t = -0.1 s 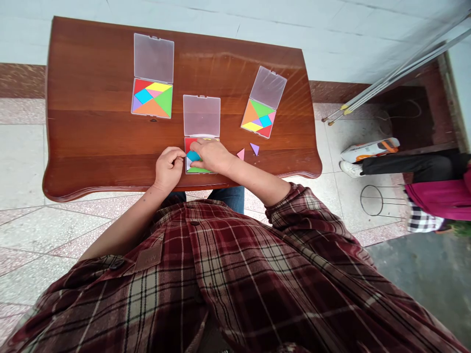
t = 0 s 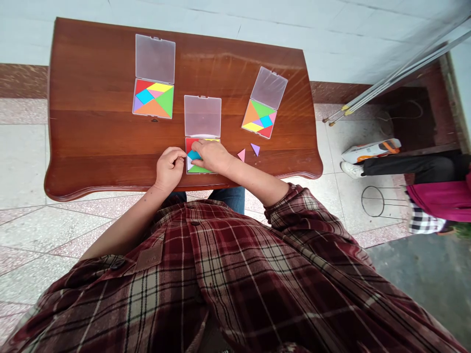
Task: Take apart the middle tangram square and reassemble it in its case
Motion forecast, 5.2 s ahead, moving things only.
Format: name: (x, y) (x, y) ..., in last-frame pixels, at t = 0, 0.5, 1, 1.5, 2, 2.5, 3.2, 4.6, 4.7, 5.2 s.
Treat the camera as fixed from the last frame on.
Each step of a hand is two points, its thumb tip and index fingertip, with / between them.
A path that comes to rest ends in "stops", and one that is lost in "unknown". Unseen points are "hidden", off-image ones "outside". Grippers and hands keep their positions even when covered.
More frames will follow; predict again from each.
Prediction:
small pink triangle tangram piece: (241, 155) (241, 155) (241, 155) (239, 154) (243, 154) (239, 154) (209, 145) (204, 150) stops
right hand: (193, 162)/(195, 153) (208, 148)/(208, 142) (248, 156)/(246, 153) (239, 155)/(239, 151) (243, 158)/(239, 155) (236, 156)/(240, 156) (210, 143)/(213, 148) (216, 147)/(211, 150) (216, 147)/(211, 150) (255, 142)/(253, 139)

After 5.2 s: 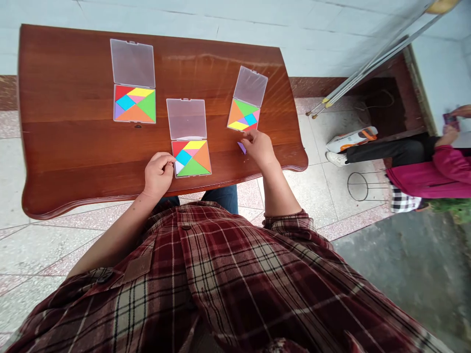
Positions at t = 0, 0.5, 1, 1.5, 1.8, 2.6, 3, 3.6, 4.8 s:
small purple triangle tangram piece: (242, 147) (240, 145) (247, 141) (179, 163) (178, 167) (177, 162) (178, 168) stops
left hand: (169, 164)/(176, 165) (168, 164)/(175, 165) (169, 164)/(176, 165) (170, 165)/(177, 165) (170, 165)/(178, 165) (169, 165)/(176, 165) (167, 164)/(174, 161) (166, 166)/(174, 161) (168, 175)/(179, 167)
right hand: (241, 142)/(239, 138) (242, 146)/(243, 143) (247, 145)/(245, 139) (186, 166)/(180, 159) (186, 167)/(180, 156) (176, 168)/(176, 164) (174, 164)/(176, 164) (181, 157)/(175, 161) (221, 166)/(214, 166)

